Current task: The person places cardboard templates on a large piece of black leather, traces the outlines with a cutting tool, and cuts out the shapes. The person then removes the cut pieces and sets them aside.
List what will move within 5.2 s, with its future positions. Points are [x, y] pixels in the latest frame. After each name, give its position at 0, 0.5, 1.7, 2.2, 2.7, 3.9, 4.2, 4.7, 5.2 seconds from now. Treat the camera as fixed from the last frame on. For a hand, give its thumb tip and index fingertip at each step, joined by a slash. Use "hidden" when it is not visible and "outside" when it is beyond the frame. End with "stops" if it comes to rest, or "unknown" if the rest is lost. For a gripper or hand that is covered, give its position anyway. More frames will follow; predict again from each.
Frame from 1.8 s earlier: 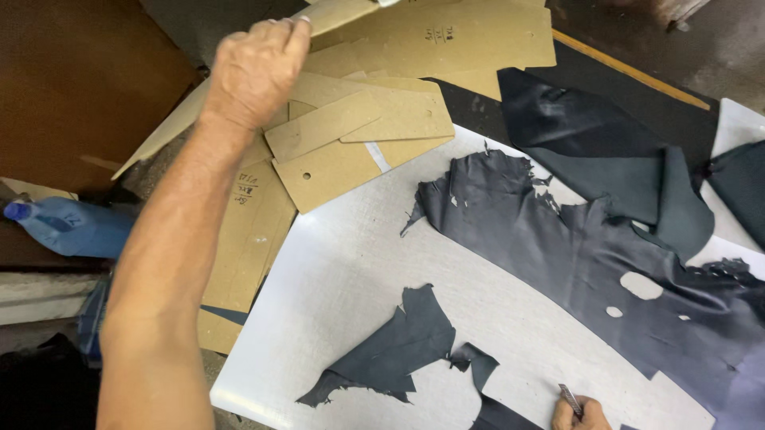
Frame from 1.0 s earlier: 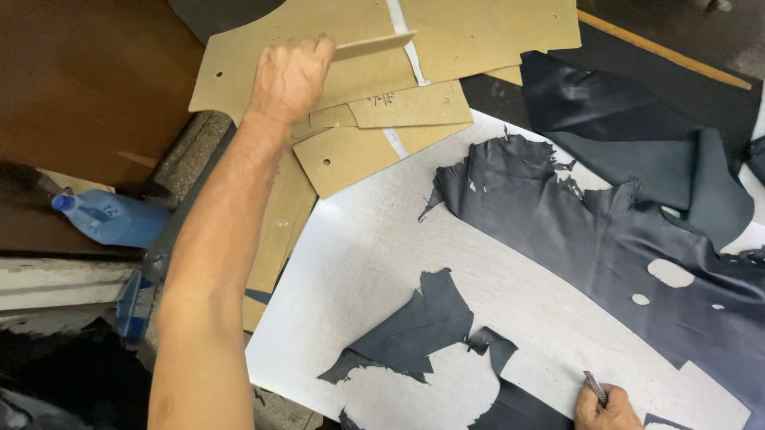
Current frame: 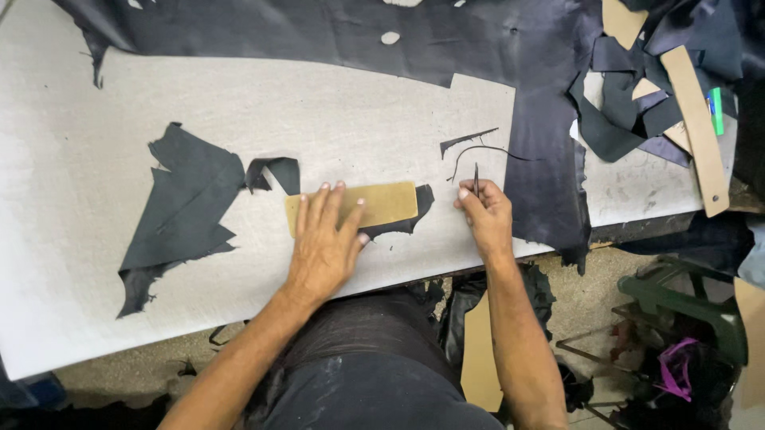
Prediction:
small rectangular cardboard template: [353, 207] [359, 212] [216, 74] stops
metal cutting knife: [477, 184] [432, 213] hidden [459, 226] [369, 235] [397, 220] [347, 207] [392, 203] [416, 212]
small oblong black leather scrap: [392, 226] [392, 226] [392, 226] [392, 226] [392, 226] [392, 226] [368, 229] [352, 233] [354, 227]
curled black leather strip: [274, 171] [274, 171] [274, 171] [274, 171] [272, 172] [228, 177] [205, 182] stops
left hand: [369, 234]/[361, 195] [398, 277]/[382, 219] [343, 221]/[384, 204] [323, 225]/[371, 207] [298, 201]/[293, 176] [256, 197]/[250, 192] [325, 225]/[316, 206] [317, 224]/[307, 206] [316, 208]/[302, 202]
right hand: [461, 189]/[460, 183] [436, 229]/[438, 205] [359, 252]/[335, 238] [478, 234]/[459, 223] [378, 244]/[371, 225] [407, 229]/[392, 214] [362, 216]/[339, 202] [409, 215]/[389, 199] [410, 215]/[425, 202]

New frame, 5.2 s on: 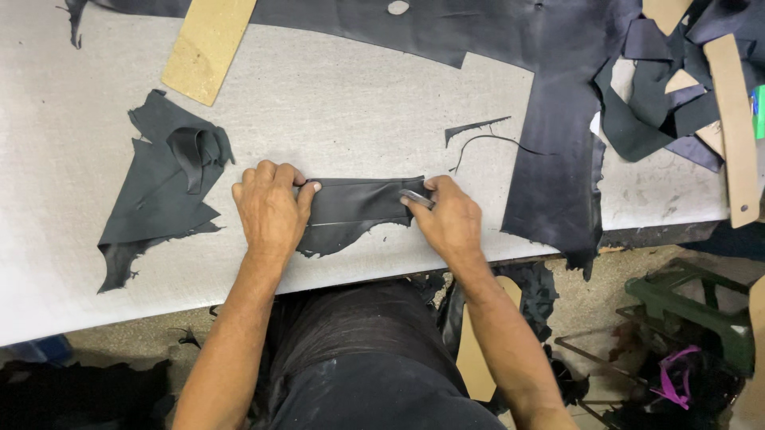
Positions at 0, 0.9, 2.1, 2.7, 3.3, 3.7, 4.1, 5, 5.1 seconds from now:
small rectangular cardboard template: [209, 39] [209, 39] [209, 39] [209, 39] [219, 7] [305, 149] [316, 176] stops
metal cutting knife: [420, 198] [503, 170] [505, 206] [433, 162] [445, 152] [452, 148] [435, 166] [433, 168] [421, 177]
jagged black leather scrap: [158, 185] [158, 185] [313, 179] [324, 177] [310, 198] stops
small pointed dark leather offcut: hidden hidden [386, 146] [433, 156] [437, 152] stops
left hand: [314, 188]/[299, 181] [204, 313]/[199, 313] [300, 177]/[293, 160] [353, 219]/[329, 157] [235, 72]/[172, 2] [284, 156]/[301, 137] [348, 246]/[329, 192] [360, 234]/[355, 183] [364, 223]/[367, 173]
right hand: [412, 201]/[430, 188] [487, 178]/[497, 167] [486, 201]/[493, 192] [421, 159]/[433, 167] [426, 160]/[426, 164] [434, 156]/[433, 161] [435, 175]/[428, 153] [447, 188]/[435, 164] [430, 194]/[427, 168]

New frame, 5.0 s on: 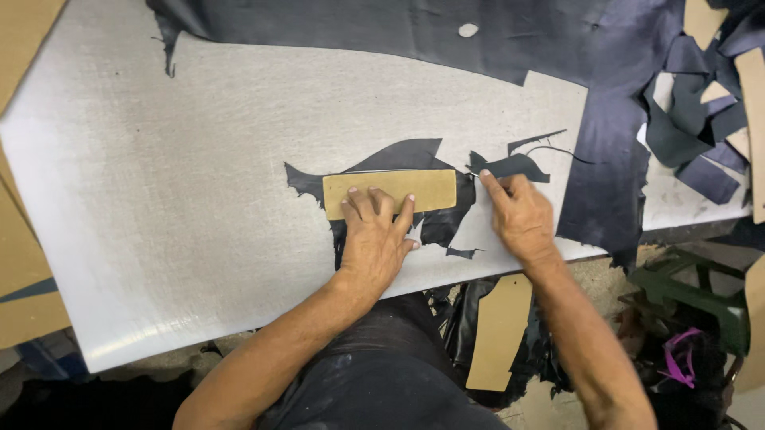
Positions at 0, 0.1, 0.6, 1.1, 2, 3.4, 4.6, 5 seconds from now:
metal cutting knife: [480, 177] [470, 185] [465, 249] [441, 239] [392, 217] [592, 295] [533, 223] [469, 268]
left hand: [415, 242]/[409, 193] [419, 231]/[422, 184] [400, 214]/[429, 182] [420, 183]/[401, 174] [363, 184]/[409, 178] [416, 81]/[391, 72] [460, 313]/[475, 291] [170, 23]/outside
right hand: [494, 195]/[483, 172] [478, 201]/[475, 177] [468, 271]/[468, 246] [342, 207]/[344, 195] [420, 220]/[400, 208] [554, 303]/[554, 288] [515, 222]/[522, 215] [470, 263]/[465, 258]

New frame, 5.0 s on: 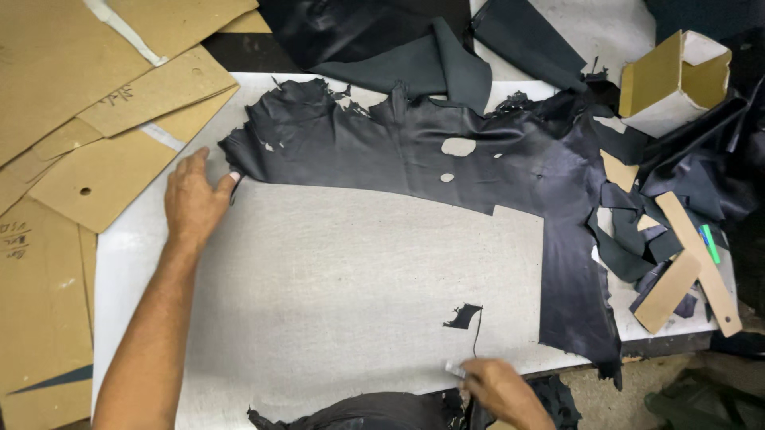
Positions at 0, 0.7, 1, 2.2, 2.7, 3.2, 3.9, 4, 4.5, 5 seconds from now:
metal cutting knife: [461, 374] [483, 216] [475, 224] [469, 322] [500, 360] [574, 254] [587, 230] stops
large black leather hide with holes: [428, 153] [413, 163] [397, 194] [385, 277] [382, 276] [382, 280] [374, 284] [377, 282] [377, 285] [364, 289]
left hand: [241, 174]/[211, 144] [219, 189]/[205, 188] [222, 266]/[206, 268] [318, 327]/[294, 301] [457, 299]/[435, 251] [399, 316]/[377, 266] [262, 311]/[222, 279] [264, 311]/[225, 280] [229, 327]/[197, 326] [203, 335]/[193, 351]
right hand: [465, 372]/[460, 367] [491, 223]/[489, 211] [488, 225]/[481, 212] [460, 321]/[472, 319] [494, 366]/[500, 355] [569, 256]/[574, 258] [357, 349]/[348, 316] [331, 372]/[320, 323] [388, 262]/[402, 216] [390, 265]/[407, 223]

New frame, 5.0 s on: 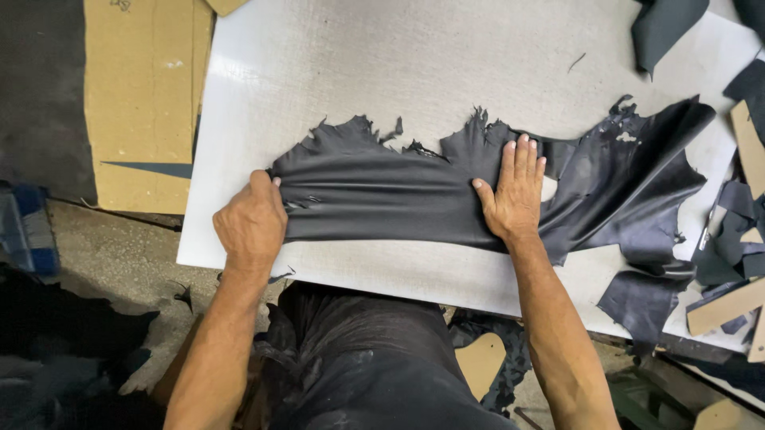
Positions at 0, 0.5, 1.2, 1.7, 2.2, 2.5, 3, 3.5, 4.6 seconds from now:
large black leather hide with holes: [466, 193] [484, 193] [496, 190] [489, 183] stops
tapered cardboard collar template with hole and writing: outside outside outside outside outside outside outside outside [265, 31]
left hand: [279, 179]/[267, 191] [282, 189]/[267, 176] [365, 195]/[334, 140] [477, 259]/[467, 198] [413, 225]/[405, 166] [365, 195]/[342, 136] [327, 79]/[317, 33] outside [197, 74]/[172, 38]
right hand: [475, 181]/[514, 143] [365, 213]/[407, 164] [435, 196]/[466, 146] [455, 155]/[480, 107] [478, 149]/[493, 106] [470, 150]/[505, 112] [382, 184]/[422, 142] [375, 197]/[417, 156] [377, 272]/[376, 256]

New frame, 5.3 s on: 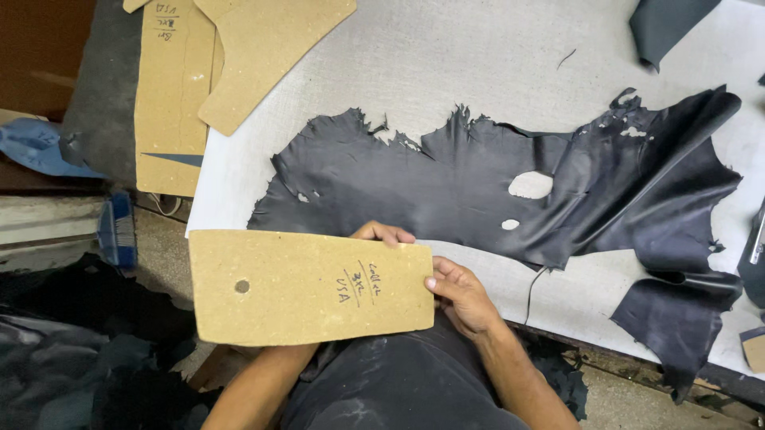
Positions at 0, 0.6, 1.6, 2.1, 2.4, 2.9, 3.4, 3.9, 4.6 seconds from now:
metal cutting knife: [758, 234] [758, 234] [758, 234] [758, 234] [758, 234] outside [524, 187] [362, 162] [554, 194]
tapered cardboard collar template with hole and writing: [311, 288] [409, 201] [409, 202] [403, 202] [411, 202] stops
left hand: [348, 240]/[382, 249] [326, 221]/[318, 205] [334, 236]/[327, 210] [320, 232]/[311, 209] [347, 228]/[343, 211] [386, 241]/[379, 206] [418, 241]/[404, 197] [419, 237]/[400, 198] [397, 240]/[386, 194]
right hand: [429, 278]/[416, 266] [491, 203]/[493, 184] [481, 256]/[491, 238] [487, 260]/[503, 238] outside outside [540, 198]/[537, 180] [375, 178]/[344, 157] [553, 213]/[527, 187]

